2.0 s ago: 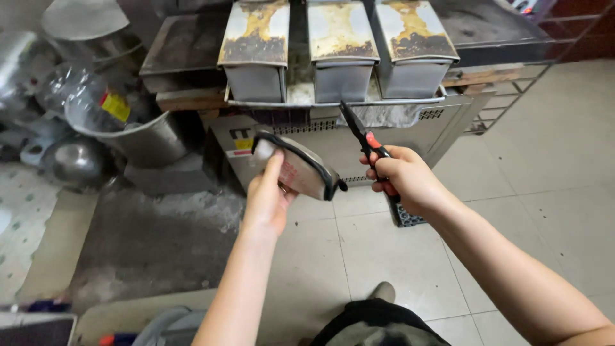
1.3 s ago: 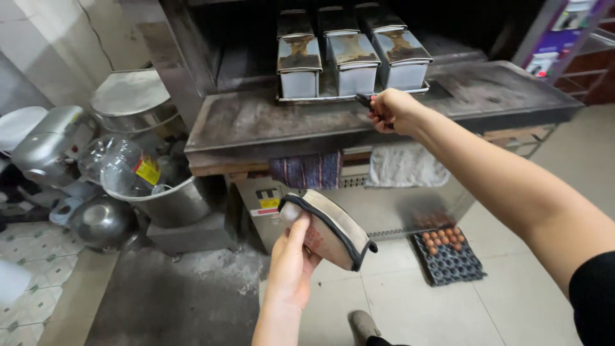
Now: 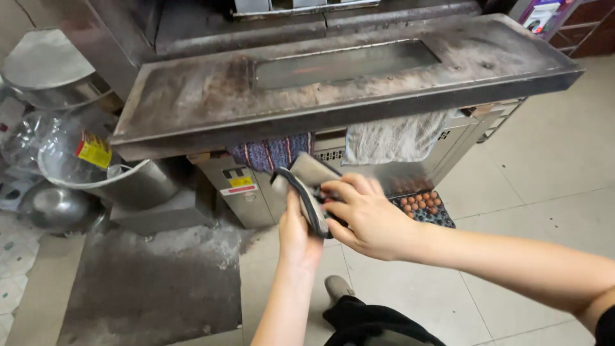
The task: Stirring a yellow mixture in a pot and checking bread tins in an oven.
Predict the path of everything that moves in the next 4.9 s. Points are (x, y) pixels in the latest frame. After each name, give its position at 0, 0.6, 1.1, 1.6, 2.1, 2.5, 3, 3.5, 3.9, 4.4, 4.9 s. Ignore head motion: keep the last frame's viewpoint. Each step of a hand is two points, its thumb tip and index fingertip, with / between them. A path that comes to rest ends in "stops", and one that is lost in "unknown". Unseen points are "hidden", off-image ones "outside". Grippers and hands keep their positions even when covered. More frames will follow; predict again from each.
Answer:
red and black pliers: (325, 200) (307, 266) (324, 195) (296, 138) (316, 79) outside outside outside hidden hidden hidden
beige pot holder with black trim: (306, 187) (290, 247) (303, 167) (277, 107) (291, 49) outside outside outside outside hidden hidden
steel oven door with bar handle: (346, 82) (347, 84) (349, 34) outside outside outside outside outside outside hidden hidden
left hand: (287, 187)/(308, 197) (259, 247)/(279, 244) (269, 159)/(289, 160) (242, 100)/(265, 103) (261, 33)/(276, 46) outside outside outside outside unknown
right hand: (329, 222)/(329, 211) (333, 129)/(341, 128) (331, 25)/(330, 23) outside outside outside outside outside outside outside unknown

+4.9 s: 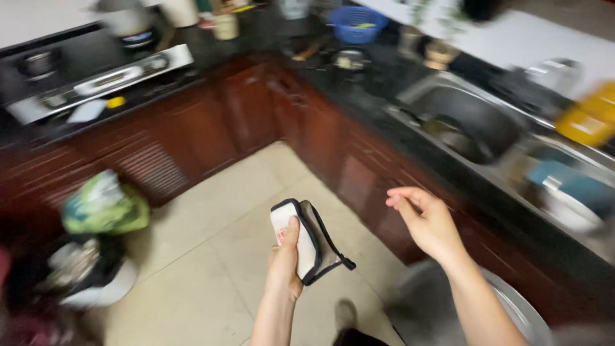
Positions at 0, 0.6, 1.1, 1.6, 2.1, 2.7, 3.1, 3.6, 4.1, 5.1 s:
beige pot holder with black trim: (309, 240) (173, 151) (116, 80) (110, 48) (103, 36) (105, 19) (111, 21) stops
pair of wooden chopsticks: (168, 34) (168, 34) (168, 34) (168, 34) outside outside outside outside outside outside
left hand: (291, 222)/(304, 231) (153, 141)/(166, 152) (93, 67)/(108, 75) (97, 37)/(103, 51) (97, 22)/(92, 36) (101, 7)/(91, 18) (108, 13)/(100, 20) stops
right hand: (399, 202)/(392, 197) (247, 94)/(244, 94) (189, 58)/(187, 58) (184, 56)/(167, 44) (186, 12)/(182, 10) outside outside (137, 1)/outside (137, 0)/outside outside

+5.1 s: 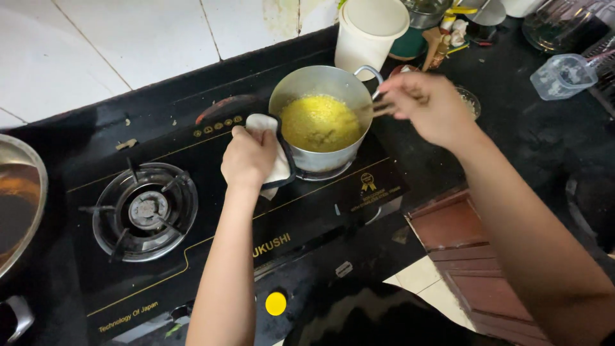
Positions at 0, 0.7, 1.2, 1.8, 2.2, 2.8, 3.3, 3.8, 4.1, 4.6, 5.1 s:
pair of wooden chopsticks: (373, 111) (352, 115) (351, 81) (356, 88) (362, 105) (365, 107) (343, 117) (318, 142) (315, 138) (329, 110) (307, 132)
right hand: (392, 96)/(382, 86) (370, 94)/(354, 95) (376, 56)/(364, 50) (374, 72)/(361, 70) (372, 98)/(361, 101) (370, 93)/(363, 89) (366, 96)/(354, 88) (329, 143)/(319, 138) (335, 144)/(322, 137) (341, 131)/(330, 124) (327, 146)/(314, 143)

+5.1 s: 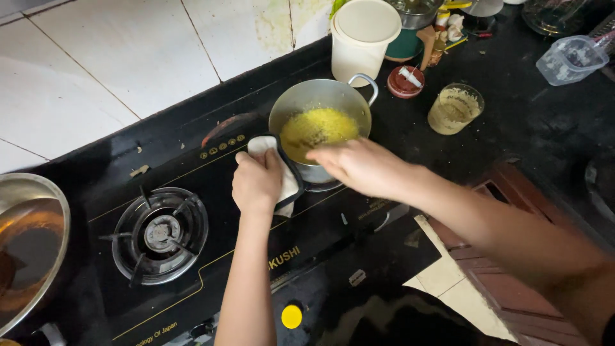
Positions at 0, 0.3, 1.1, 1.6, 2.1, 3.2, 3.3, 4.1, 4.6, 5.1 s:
beige pot holder with black trim: (281, 171) (281, 173) (279, 174) (278, 174) (279, 174) (269, 227) stops
pair of wooden chopsticks: (307, 147) (314, 145) (344, 129) (345, 133) (344, 141) (326, 140) (341, 152) (319, 138) (319, 158) (329, 155)
left hand: (270, 153)/(253, 164) (269, 154)/(254, 166) (272, 156)/(254, 167) (271, 155)/(253, 166) (272, 155)/(253, 166) (271, 219)/(254, 233) stops
right hand: (326, 161)/(315, 159) (331, 157)/(321, 156) (363, 137)/(359, 142) (354, 130)/(352, 135) (348, 131)/(336, 126) (349, 137)/(339, 129) (351, 151)/(339, 147) (341, 142)/(331, 136) (331, 157)/(316, 153) (344, 153)/(329, 148)

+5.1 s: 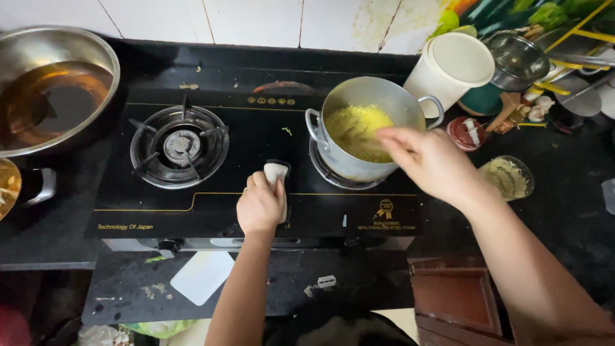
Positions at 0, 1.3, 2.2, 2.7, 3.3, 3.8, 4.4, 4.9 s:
pair of wooden chopsticks: (373, 140) (383, 148) (377, 128) (378, 147) (402, 144) (409, 151) (416, 132) (425, 130)
right hand: (389, 144)/(376, 135) (394, 154)/(384, 143) (402, 138)/(395, 129) (400, 151)/(389, 141) (423, 138)/(415, 132) (422, 141)/(413, 134) (436, 111)/(426, 105) (465, 89)/(454, 90)

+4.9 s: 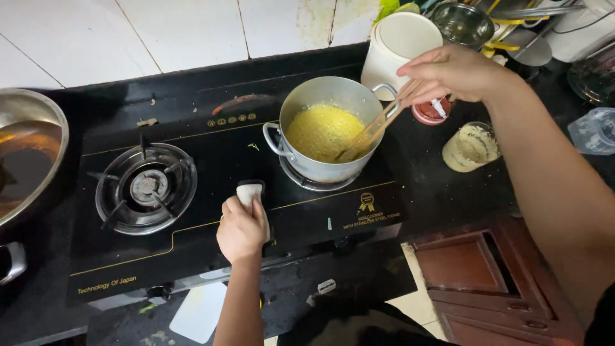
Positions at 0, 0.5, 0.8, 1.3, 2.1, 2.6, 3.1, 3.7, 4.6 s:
pair of wooden chopsticks: (381, 121) (375, 135) (387, 123) (355, 137) (329, 145) (342, 135) (318, 144) (321, 149) (330, 149)
right hand: (409, 74)/(400, 76) (395, 94)/(388, 93) (419, 84)/(412, 78) (378, 117)/(368, 109) (342, 140)/(331, 128) (354, 130)/(348, 121) (323, 147)/(314, 142) (334, 147)/(326, 141) (347, 144)/(338, 143)

